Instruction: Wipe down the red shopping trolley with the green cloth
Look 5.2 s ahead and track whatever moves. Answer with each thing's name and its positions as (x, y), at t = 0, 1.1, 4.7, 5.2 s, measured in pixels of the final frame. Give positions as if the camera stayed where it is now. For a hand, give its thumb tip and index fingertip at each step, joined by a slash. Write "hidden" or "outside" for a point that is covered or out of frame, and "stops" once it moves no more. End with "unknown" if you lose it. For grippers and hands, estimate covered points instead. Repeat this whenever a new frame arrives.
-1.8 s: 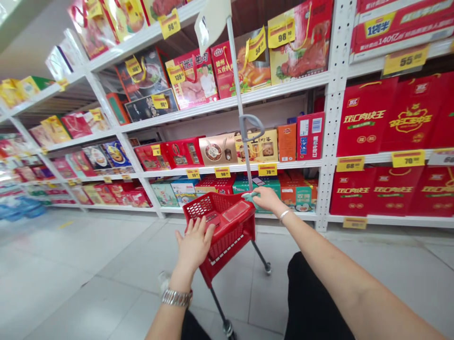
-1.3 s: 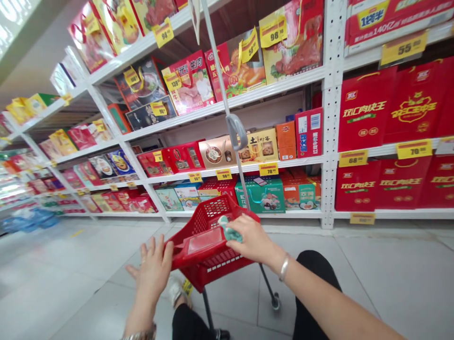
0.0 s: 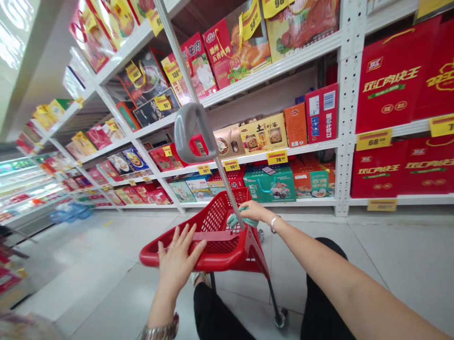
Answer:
red shopping trolley: (216, 238) (232, 239) (229, 248) (237, 254)
green cloth: (240, 220) (222, 251) hidden (250, 230)
left hand: (198, 242)/(195, 225) (206, 234)/(202, 221) (222, 267)/(214, 251) (231, 281)/(221, 257)
right hand: (241, 217)/(238, 218) (230, 255)/(223, 256) unknown

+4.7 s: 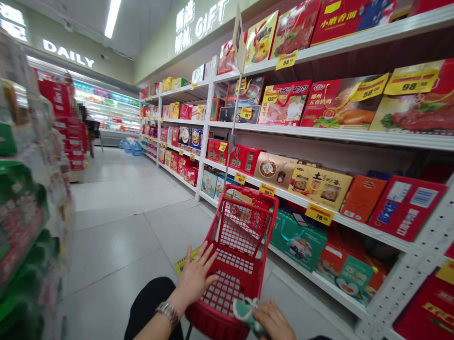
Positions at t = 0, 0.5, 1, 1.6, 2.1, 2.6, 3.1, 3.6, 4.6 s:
red shopping trolley: (233, 264) (237, 277) (231, 262) (242, 255) (241, 265) (238, 262) (251, 264) (256, 266) (256, 244)
green cloth: hidden (263, 264) (248, 271) (232, 304) (295, 236) (292, 237) (246, 308) (266, 314) (276, 303)
left hand: (217, 277)/(218, 255) (218, 298)/(222, 266) (206, 259)/(206, 242) (223, 299)/(226, 276) (215, 307)/(219, 280) (206, 296)/(212, 273) (237, 300)/(239, 278) (233, 258)/(234, 246) (275, 280)/(268, 264)

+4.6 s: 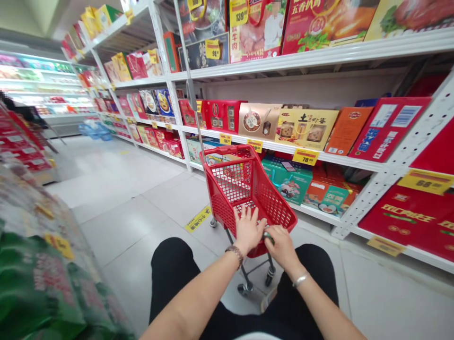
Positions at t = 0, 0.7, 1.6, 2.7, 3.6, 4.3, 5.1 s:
red shopping trolley: (245, 196) (248, 204) (253, 208) (249, 199) (231, 198) (244, 197) (234, 205)
green cloth: (267, 234) (302, 211) (224, 205) (241, 217) (267, 213) (242, 214) (267, 184)
left hand: (264, 219)/(258, 209) (207, 185)/(200, 173) (201, 204)/(194, 192) (220, 195)/(225, 192) (198, 178)/(200, 181) (229, 216)/(233, 202) (227, 217)/(230, 226)
right hand: (268, 237)/(262, 236) (309, 212)/(305, 210) (230, 217)/(222, 201) (250, 230)/(244, 212) (278, 227)/(269, 207) (251, 223)/(236, 210) (277, 188)/(267, 184)

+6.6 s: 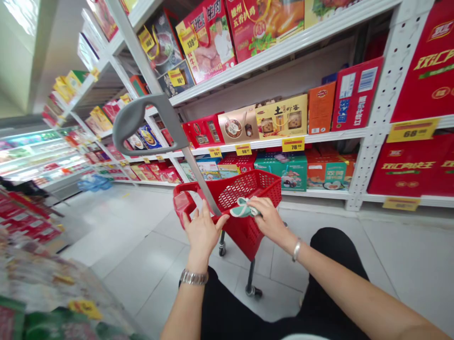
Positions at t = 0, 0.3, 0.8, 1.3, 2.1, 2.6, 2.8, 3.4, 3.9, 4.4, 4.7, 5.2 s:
red shopping trolley: (234, 206) (246, 210) (248, 210) (249, 208) (243, 208) (244, 210) (245, 210) (240, 210) (235, 218) (238, 214) (237, 212) (233, 213)
green cloth: (243, 209) (219, 211) (270, 203) (262, 207) (232, 216) (290, 204) (286, 208) (223, 224) (245, 224) (272, 219) (256, 226) (239, 246)
left hand: (223, 213)/(204, 201) (219, 212)/(200, 198) (216, 215)/(201, 202) (228, 221)/(225, 207) (221, 206)/(214, 198) (224, 206)/(220, 197) (224, 206)/(220, 197) (214, 213)/(212, 203) (211, 216)/(210, 206) (212, 214)/(211, 205) (213, 209)/(211, 202) (223, 217)/(220, 208)
right hand: (255, 214)/(241, 206) (229, 216)/(216, 207) (278, 202)/(268, 201) (275, 209)/(263, 205) (246, 215)/(234, 206) (300, 205)/(289, 198) (296, 207)/(286, 202) (231, 222)/(220, 214) (257, 222)/(245, 214) (282, 216)/(273, 210) (270, 225)/(261, 218) (251, 245)/(240, 233)

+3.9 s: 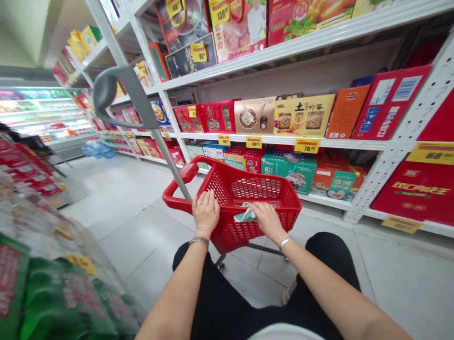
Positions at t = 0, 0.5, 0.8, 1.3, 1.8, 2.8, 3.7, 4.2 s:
red shopping trolley: (238, 206) (240, 203) (240, 201) (235, 201) (233, 203) (226, 209) (232, 207) (242, 204)
green cloth: (245, 213) (273, 214) (256, 217) (237, 233) (260, 242) (271, 239) (240, 235) (241, 241)
left hand: (215, 200)/(214, 190) (215, 198)/(215, 189) (217, 193)/(215, 187) (225, 203)/(223, 195) (226, 203)/(222, 195) (235, 228)/(234, 221) (223, 225)/(219, 218) (228, 222)/(225, 215)
right hand: (258, 214)/(247, 205) (284, 213)/(275, 206) (270, 219)/(263, 211) (249, 234)/(239, 221) (277, 239)/(259, 234) (280, 232)/(264, 231) (249, 229)/(238, 224) (242, 257)/(237, 241)

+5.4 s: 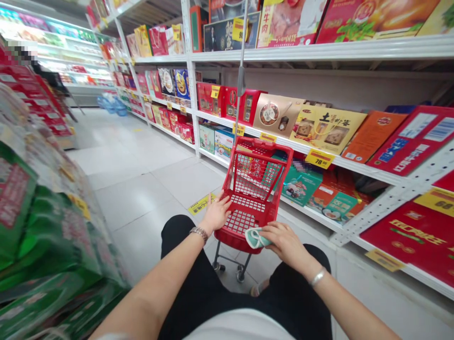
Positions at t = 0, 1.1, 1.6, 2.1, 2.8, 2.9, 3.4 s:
red shopping trolley: (252, 198) (251, 198) (255, 192) (251, 196) (242, 198) (241, 200) (229, 197)
green cloth: (257, 238) (252, 233) (240, 223) (270, 200) (252, 212) (250, 212) (268, 182)
left hand: (229, 211)/(232, 204) (231, 210)/(234, 205) (235, 206)/(232, 198) (229, 211)/(230, 202) (222, 224)/(226, 224) (220, 225)/(224, 224) (207, 214)/(206, 207)
right hand: (263, 244)/(255, 236) (263, 236)/(259, 238) (247, 225)/(239, 218) (276, 200)/(270, 196) (251, 214)/(250, 210) (248, 216)/(246, 213) (270, 183)/(269, 184)

